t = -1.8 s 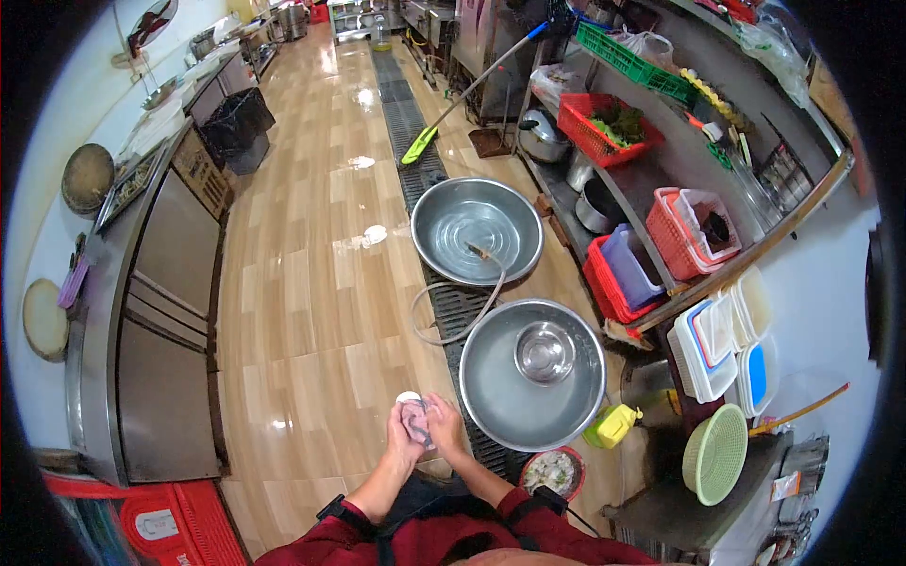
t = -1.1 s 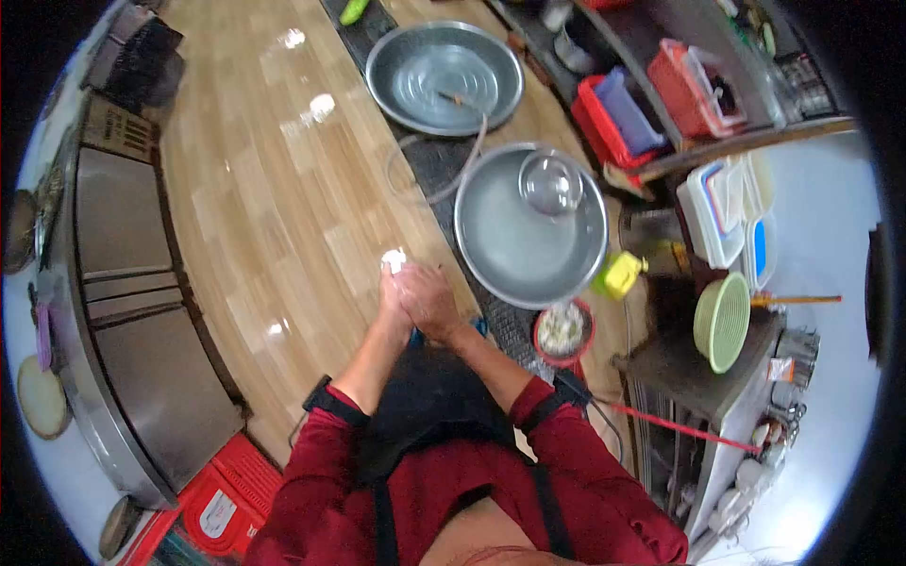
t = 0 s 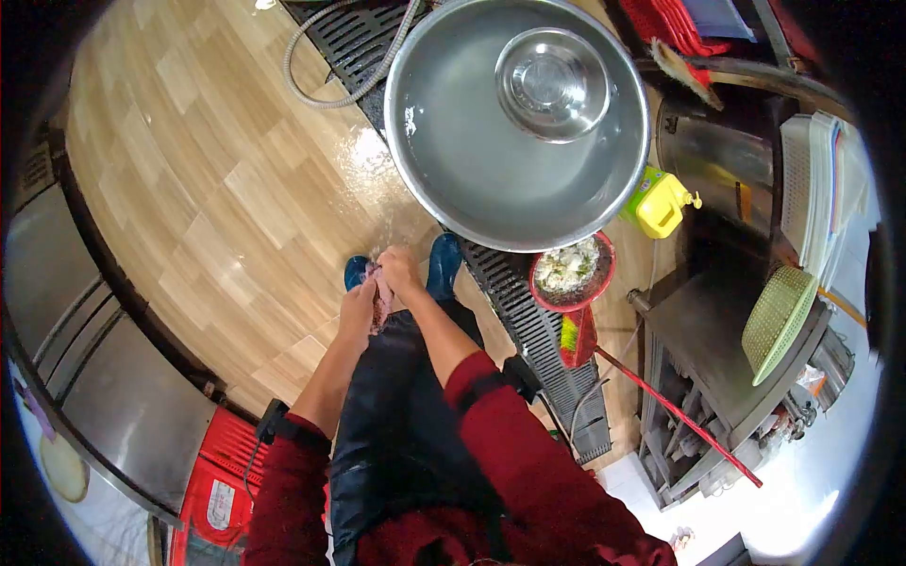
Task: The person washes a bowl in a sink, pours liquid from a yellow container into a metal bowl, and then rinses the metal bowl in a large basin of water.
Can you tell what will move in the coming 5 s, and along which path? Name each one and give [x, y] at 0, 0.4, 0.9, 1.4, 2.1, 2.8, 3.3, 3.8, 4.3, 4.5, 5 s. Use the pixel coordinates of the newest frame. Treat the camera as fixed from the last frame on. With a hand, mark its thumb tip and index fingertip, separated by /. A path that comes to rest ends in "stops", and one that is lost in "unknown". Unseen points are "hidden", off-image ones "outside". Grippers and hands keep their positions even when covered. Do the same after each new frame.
pink cloth: [379, 296] [383, 259] [385, 235] [377, 212] [375, 183] [380, 187] [387, 168] [384, 177] [385, 210] [374, 217] [374, 233]
small steel bowl: [552, 85] [552, 85] [552, 85] [547, 120] [512, 157] [477, 150] [534, 122] [528, 169] [502, 205] [503, 218] [567, 169]
left hand: [368, 278]/[379, 291] [353, 249]/[356, 253] [366, 224]/[380, 208] [354, 202]/[355, 199] [367, 184]/[367, 181] [383, 187]/[383, 176] [374, 185]/[377, 174] [366, 198]/[388, 176] [386, 221]/[386, 211] [375, 236]/[373, 228] [362, 259]/[361, 255]
right hand: [381, 260]/[382, 260] [409, 255]/[398, 255] [503, 193]/[501, 191] [547, 172]/[541, 174] [532, 210]/[536, 211] [517, 222]/[533, 194] [568, 195]/[591, 165] [546, 216]/[554, 210] [556, 244]/[559, 216] [543, 251]/[544, 209] [580, 213]/[585, 210]

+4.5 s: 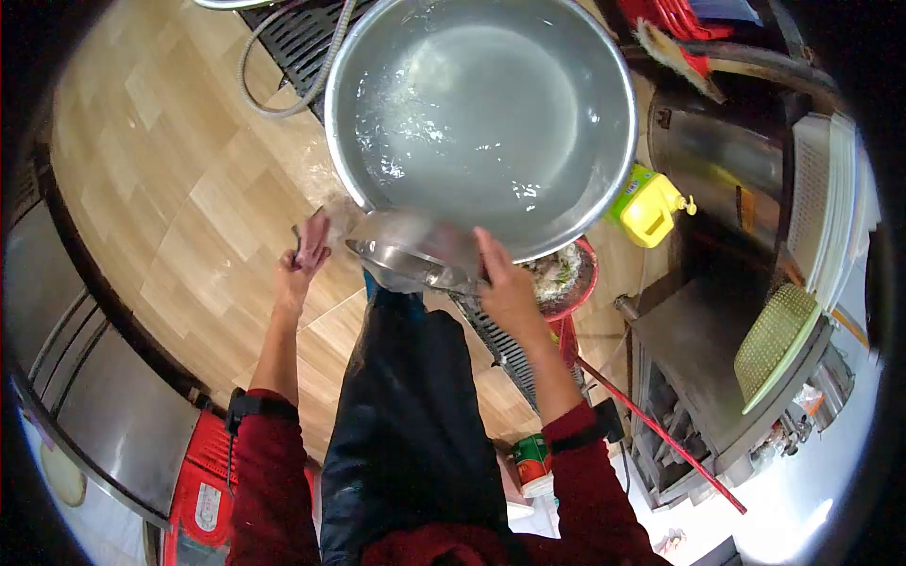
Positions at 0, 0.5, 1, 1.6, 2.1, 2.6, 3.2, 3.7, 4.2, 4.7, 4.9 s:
pink cloth: [313, 239] [313, 257] [319, 317] [209, 464] [146, 525] hidden [129, 491] hidden hidden [128, 459] [107, 551]
small steel bowl: [419, 255] [527, 177] [488, 140] stops
left hand: [315, 259]/[312, 251] [302, 285]/[300, 281] [289, 369]/[282, 356] [175, 429]/[211, 411] [108, 530]/[120, 502] unknown
right hand: [491, 278]/[489, 230] [547, 226]/[554, 221] [368, 252]/[356, 256] [155, 458]/[159, 448] [107, 494]/[99, 479] unknown

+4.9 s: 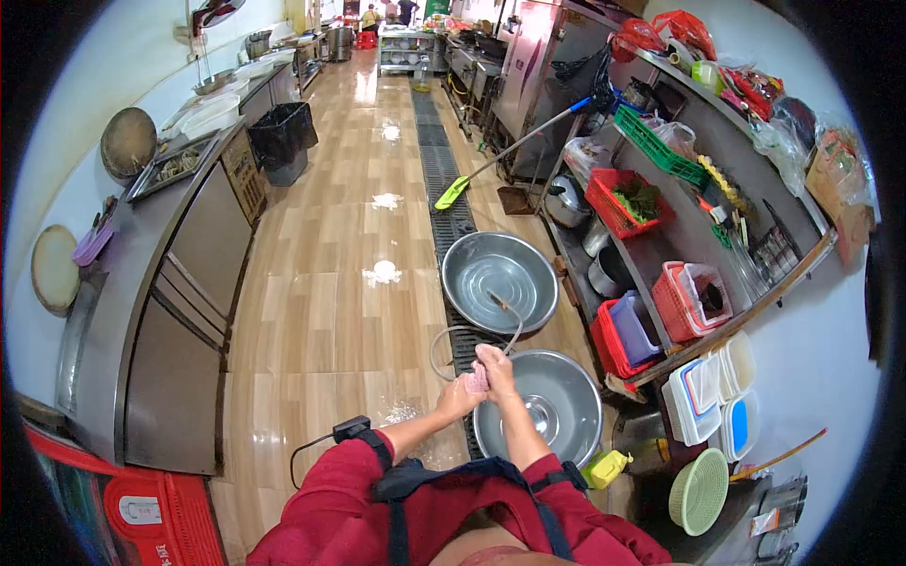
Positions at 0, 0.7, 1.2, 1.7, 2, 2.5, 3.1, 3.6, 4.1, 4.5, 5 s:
pink cloth: [477, 379] [512, 396] [492, 385] [504, 385] [505, 397] [492, 382] [507, 347] [524, 316] [492, 315] [497, 325] [498, 342]
left hand: [484, 390]/[473, 388] [524, 409]/[521, 409] [495, 393]/[487, 397] [512, 394]/[516, 401] [508, 394]/[516, 410] [496, 396]/[489, 395] [517, 365]/[510, 364] [524, 325]/[523, 340] [499, 338]/[491, 335] [505, 338]/[496, 344] [500, 338]/[493, 350]
right hand: [482, 352]/[480, 348] [531, 337]/[531, 365] [503, 344]/[500, 361] [522, 354]/[496, 339] [521, 352]/[502, 344] [502, 345]/[493, 354] [523, 323]/[507, 314] [535, 289]/[523, 287] [510, 279]/[502, 297] [519, 294]/[506, 307] [523, 317]/[511, 327]

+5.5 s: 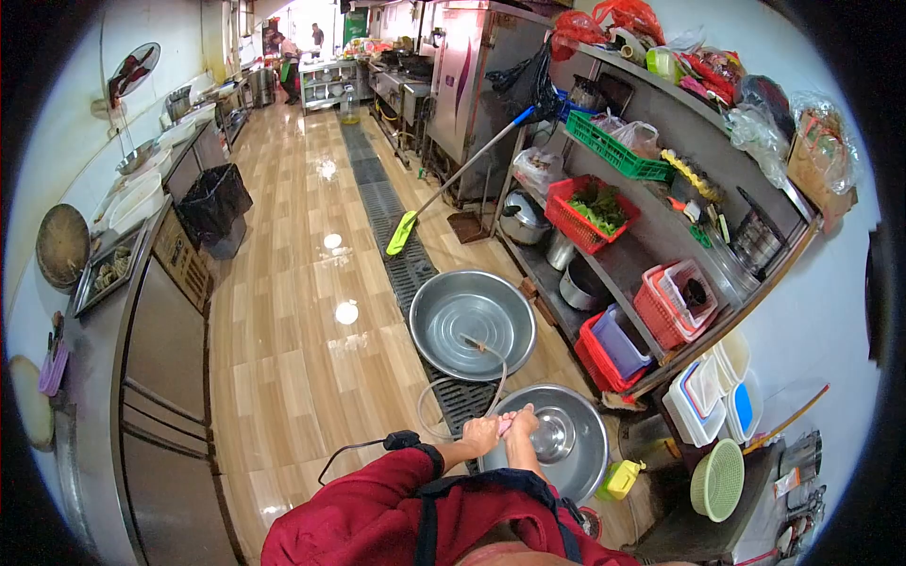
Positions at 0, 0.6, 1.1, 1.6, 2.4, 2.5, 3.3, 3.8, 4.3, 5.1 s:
pink cloth: [505, 423] [505, 434] [499, 437] [496, 435] [483, 487] [491, 501] outside outside [595, 534] outside
red broom: [750, 558] [750, 558] [750, 558] [750, 558] [750, 558] [750, 558] [750, 558] [750, 558] [750, 558] outside
left hand: [497, 430]/[493, 426] [491, 439]/[488, 427] [497, 427]/[503, 420] [482, 415]/[487, 421] [465, 463]/[479, 476] [493, 477]/[503, 490] [537, 564]/outside outside [607, 523]/[603, 526] outside
right hand: [531, 405]/[518, 412] [522, 413]/[514, 420] [513, 435]/[511, 423] [526, 416]/[523, 416] [491, 464]/[488, 466] [499, 475]/[495, 478] outside outside outside outside

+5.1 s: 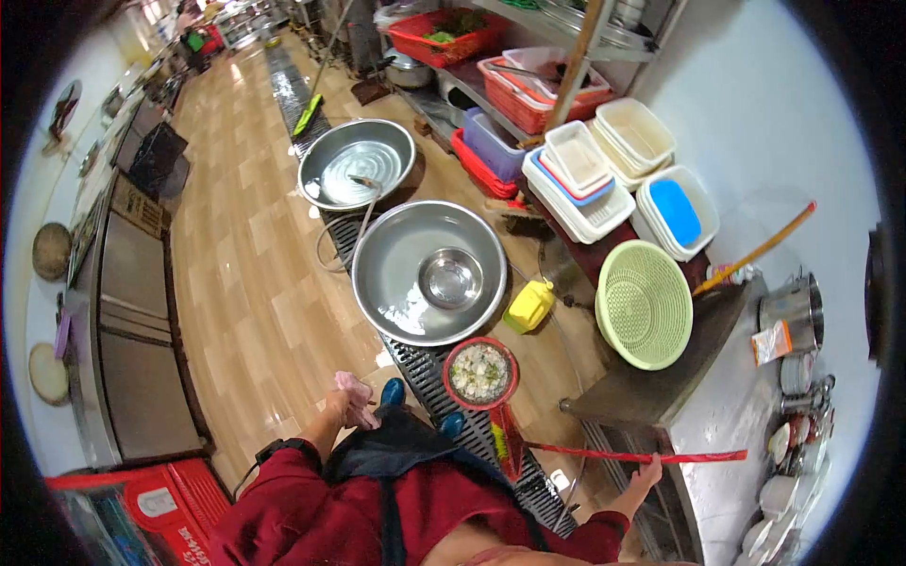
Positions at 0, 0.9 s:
pink cloth: [355, 399] [263, 418]
red broom: [609, 456] [501, 428]
left hand: [361, 395]/[359, 399] [255, 411]/[258, 412]
right hand: [654, 453]/[655, 456] [457, 409]/[453, 430]

